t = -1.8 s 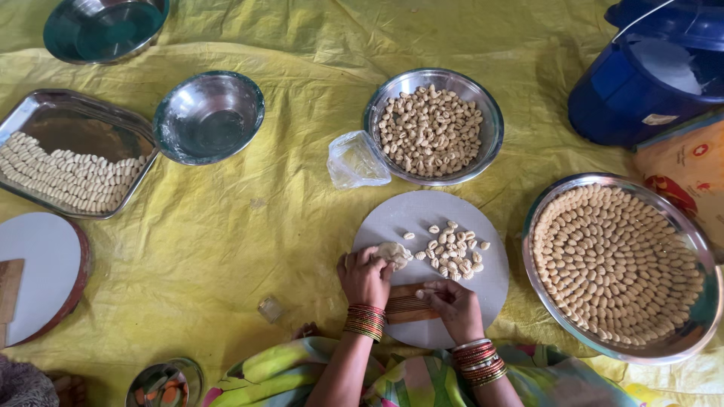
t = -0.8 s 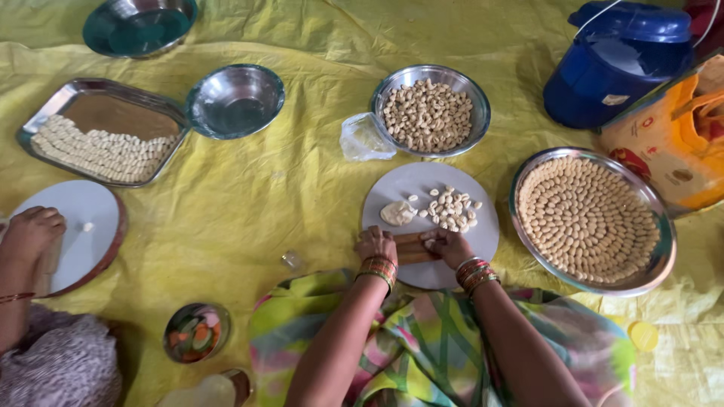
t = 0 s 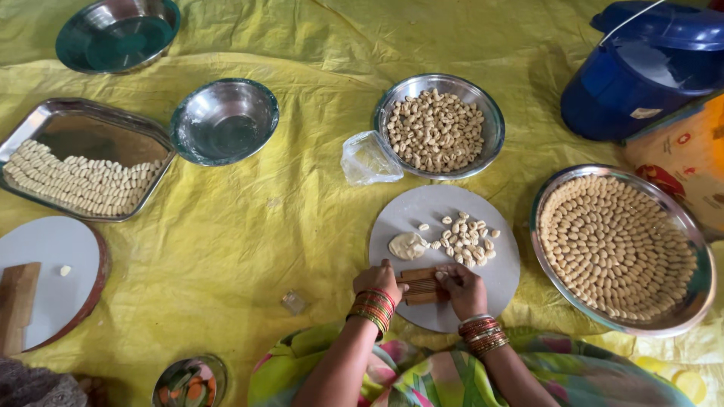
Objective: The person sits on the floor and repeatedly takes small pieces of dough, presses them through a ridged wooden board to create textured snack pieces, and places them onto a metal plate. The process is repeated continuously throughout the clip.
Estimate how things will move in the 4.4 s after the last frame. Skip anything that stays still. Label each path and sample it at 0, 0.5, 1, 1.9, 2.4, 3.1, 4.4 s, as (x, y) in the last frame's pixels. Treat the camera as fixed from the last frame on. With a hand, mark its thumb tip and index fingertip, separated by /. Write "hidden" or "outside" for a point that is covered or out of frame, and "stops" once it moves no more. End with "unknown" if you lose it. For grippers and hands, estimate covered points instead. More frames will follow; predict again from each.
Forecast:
ridged wooden board: (419, 286) (416, 284) (416, 284) (416, 284) (416, 288) (412, 284) (404, 276)
small dough piece: (441, 275) (427, 279) (414, 280) (437, 269) (435, 272) (448, 273) (423, 277)
left hand: (407, 286)/(384, 269) (421, 280)/(424, 280) (410, 285)/(413, 285) (389, 266)/(389, 260) (392, 293)/(357, 261) (398, 273)/(368, 275) (398, 254)/(391, 276)
right hand: (439, 277)/(440, 273) (429, 292)/(426, 280) (425, 288)/(426, 274) (439, 271)/(441, 264) (437, 270)/(441, 272) (451, 269)/(448, 269) (430, 278)/(429, 271)

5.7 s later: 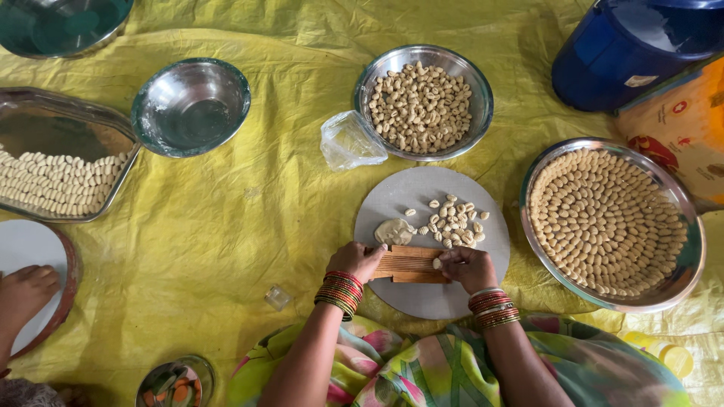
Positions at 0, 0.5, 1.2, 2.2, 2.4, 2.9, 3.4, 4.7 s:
ridged wooden board: (406, 265) (411, 268) (415, 278) (415, 278) (415, 278) (415, 278) (415, 278) (408, 263)
large lump of dough: (394, 232) (394, 232) (404, 242) (405, 245) (386, 237) (393, 238) (385, 226) (386, 225)
small dough piece: (437, 263) (454, 258) hidden hidden hidden hidden hidden hidden
small dough piece: hidden hidden hidden (431, 242) (448, 233) (441, 239) (440, 241) (436, 247)
left hand: (387, 244)/(375, 269) (386, 252)/(366, 268) (390, 260)/(398, 226) (404, 252)/(406, 235) (383, 239)/(383, 220) (398, 248)/(392, 231) (399, 254)/(392, 241) (392, 256)/(377, 253)
right hand: (444, 264)/(443, 259) (437, 263)/(448, 254) (426, 252)/(428, 230) (428, 250)/(430, 245) (452, 238)/(450, 233) (444, 240)/(445, 230) (451, 236)/(441, 236) (438, 249)/(435, 242)

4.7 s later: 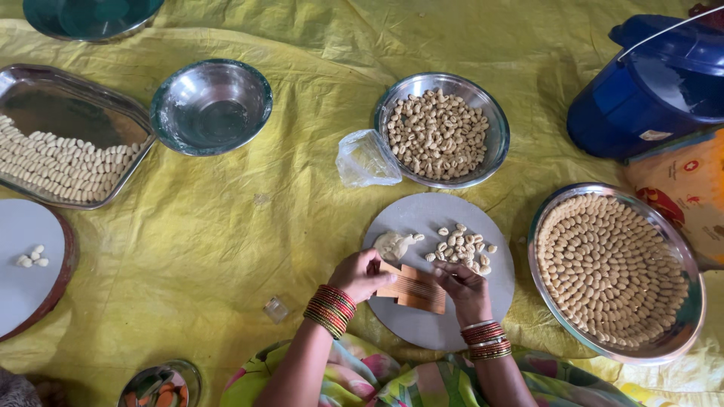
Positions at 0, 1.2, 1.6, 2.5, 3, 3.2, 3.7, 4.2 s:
ridged wooden board: (411, 287) (406, 281) (404, 284) (401, 289) (398, 291) stops
large lump of dough: (391, 244) (391, 244) (391, 244) (391, 244) (391, 244) (391, 244) (387, 245) (391, 283)
small dough piece: (438, 272) (424, 282) (427, 283) (434, 283) (448, 282) (450, 275) hidden hidden
left hand: (395, 278)/(380, 274) (387, 263)/(374, 264) (382, 264)/(368, 266) (367, 268)/(353, 260) (361, 270)/(347, 263) (362, 260)/(347, 252) (378, 257)/(373, 245) (387, 238)/(384, 237)
right hand: (440, 275)/(438, 268) (429, 283)/(429, 278) (435, 283)/(434, 278) (442, 285)/(440, 279) (433, 279)/(442, 276) (438, 273)/(443, 265) (410, 264)/(414, 241) (420, 285)/(411, 272)

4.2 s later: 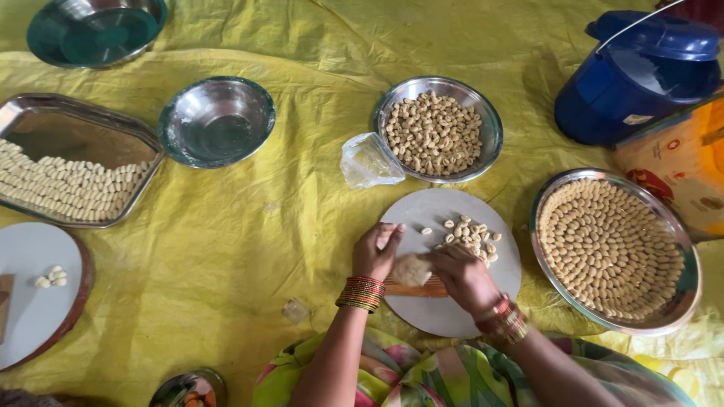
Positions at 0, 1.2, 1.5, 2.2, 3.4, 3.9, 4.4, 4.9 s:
ridged wooden board: (414, 287) (414, 287) (414, 287) (414, 287) (414, 287) (414, 287) (416, 274) (416, 266)
large lump of dough: (409, 270) (414, 294) (411, 292) (398, 278) (396, 254) (378, 242) (371, 246) (364, 250)
small dough piece: hidden hidden hidden (460, 247) (441, 265) (437, 264) (435, 275) (435, 267)
left hand: (401, 229)/(396, 230) (432, 273)/(434, 282) (430, 275)/(430, 282) (400, 257)/(408, 252) (413, 256)/(406, 239) (402, 239)/(388, 232) (373, 267)/(358, 267) (381, 249)/(366, 255)
right hand: (435, 270)/(426, 258) (441, 277)/(436, 271) (441, 280)/(437, 271) (465, 250)/(461, 242) (446, 266)/(441, 260) (441, 265)/(437, 265) (435, 277)/(434, 269) (437, 270)/(433, 266)

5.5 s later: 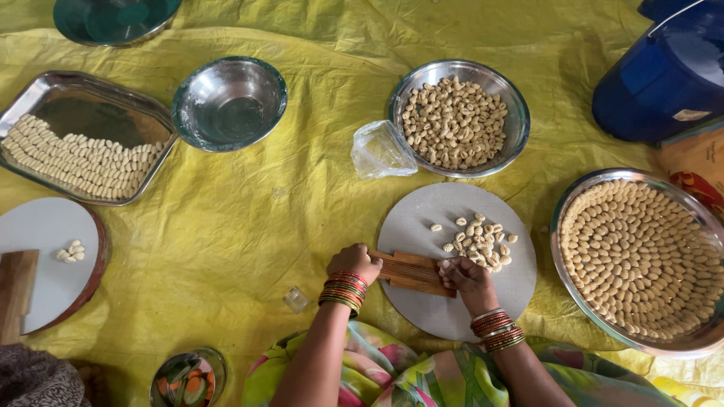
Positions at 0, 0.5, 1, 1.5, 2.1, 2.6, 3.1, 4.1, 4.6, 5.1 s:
large lump of dough: hidden hidden (402, 282) (402, 280) (371, 250) (372, 264) (373, 279) hidden hidden hidden
small dough piece: (445, 265) (431, 269) (434, 270) (437, 270) (445, 265) (440, 268) (437, 267) (429, 266) (433, 266) (435, 266)
left hand: (380, 261)/(364, 259) (421, 258)/(413, 265) (429, 270)/(425, 272) (426, 270)/(420, 272) (377, 229)/(379, 236) (375, 258)/(362, 265) (404, 248)/(399, 256) (410, 247)/(402, 255) (406, 245)/(400, 248) (400, 244)/(391, 249)
right hand: (446, 265)/(441, 269) (435, 275)/(434, 265) (428, 281)/(429, 266) (430, 280)/(436, 270) (446, 265)/(443, 257) (439, 270)/(439, 264) (458, 260)/(449, 257) (435, 268)/(433, 262) (438, 266)/(438, 262) (443, 268)/(442, 264)

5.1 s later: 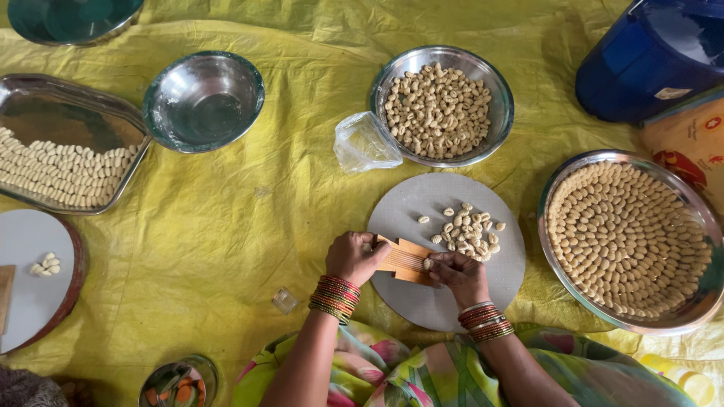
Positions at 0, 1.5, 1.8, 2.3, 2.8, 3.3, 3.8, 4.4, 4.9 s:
large lump of dough: hidden (384, 288) (382, 288) (383, 288) (393, 289) (402, 292) (403, 287) (398, 287) (368, 270)
small dough piece: (428, 263) (430, 266) (429, 266) (432, 267) (450, 202) stops
small dough piece: hidden hidden hidden hidden hidden (427, 271) (424, 263) (449, 251) (449, 239)
left hand: (390, 243)/(382, 249) (416, 260)/(396, 257) (412, 262)/(395, 264) (409, 259)/(396, 267) (410, 244)/(413, 263) (428, 264)/(429, 241) (424, 258)/(423, 249) (412, 263)/(416, 260) (386, 235)/(373, 251)
right hand: (436, 265)/(434, 260) (421, 277)/(429, 255) (437, 259)/(435, 249) (432, 268)/(434, 259) (415, 280)/(414, 252) (423, 274)/(419, 265) (431, 269)/(427, 260) (446, 254)/(447, 248) (453, 249)/(456, 242)

